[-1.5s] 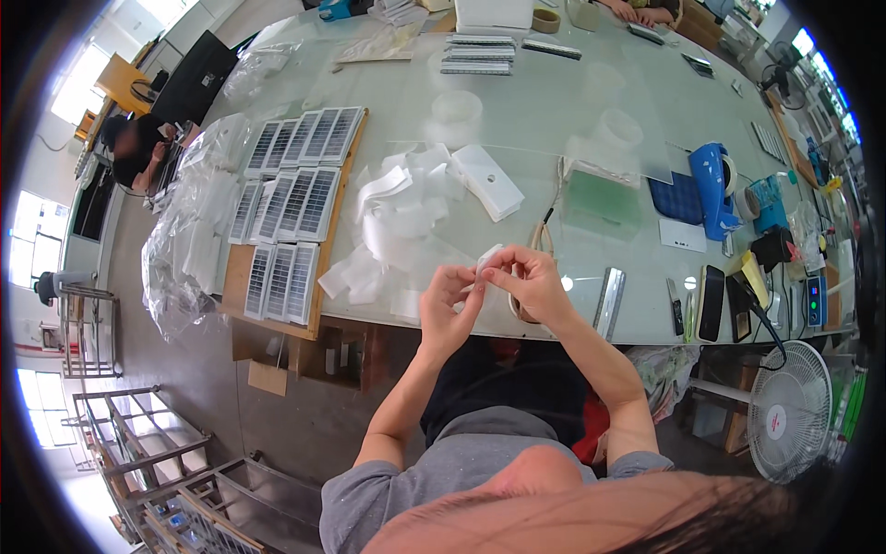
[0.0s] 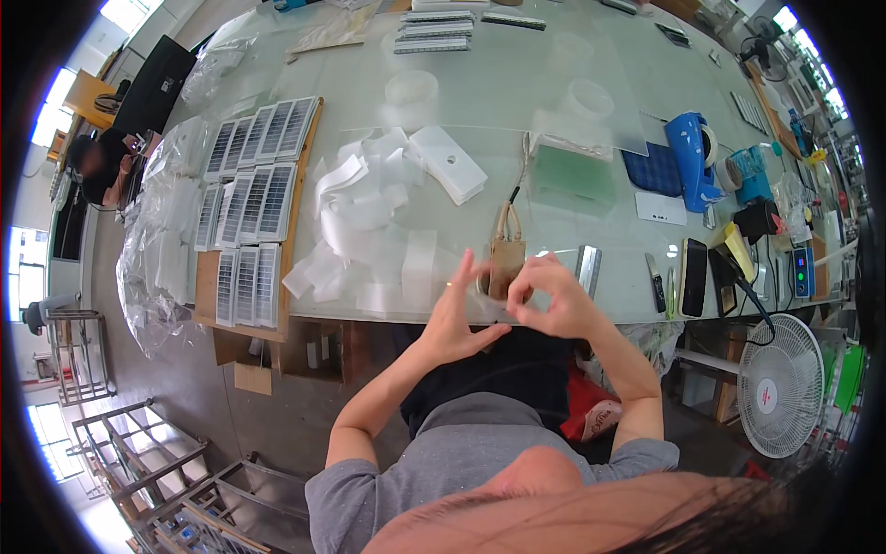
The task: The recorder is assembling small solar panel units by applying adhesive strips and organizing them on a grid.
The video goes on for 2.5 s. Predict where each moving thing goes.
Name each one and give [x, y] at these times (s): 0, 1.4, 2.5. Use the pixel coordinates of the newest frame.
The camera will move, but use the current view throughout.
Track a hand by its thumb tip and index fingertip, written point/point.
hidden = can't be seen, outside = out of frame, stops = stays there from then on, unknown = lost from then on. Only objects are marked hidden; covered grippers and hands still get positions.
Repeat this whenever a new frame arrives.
translucent white adhesive strip: [498, 302] [505, 262] [505, 262]
left hand: [501, 320]/[469, 249] [419, 125]/[436, 137] [458, 197]/[459, 189]
right hand: [517, 300]/[521, 295] [578, 258]/[588, 237] [595, 272]/[606, 250]

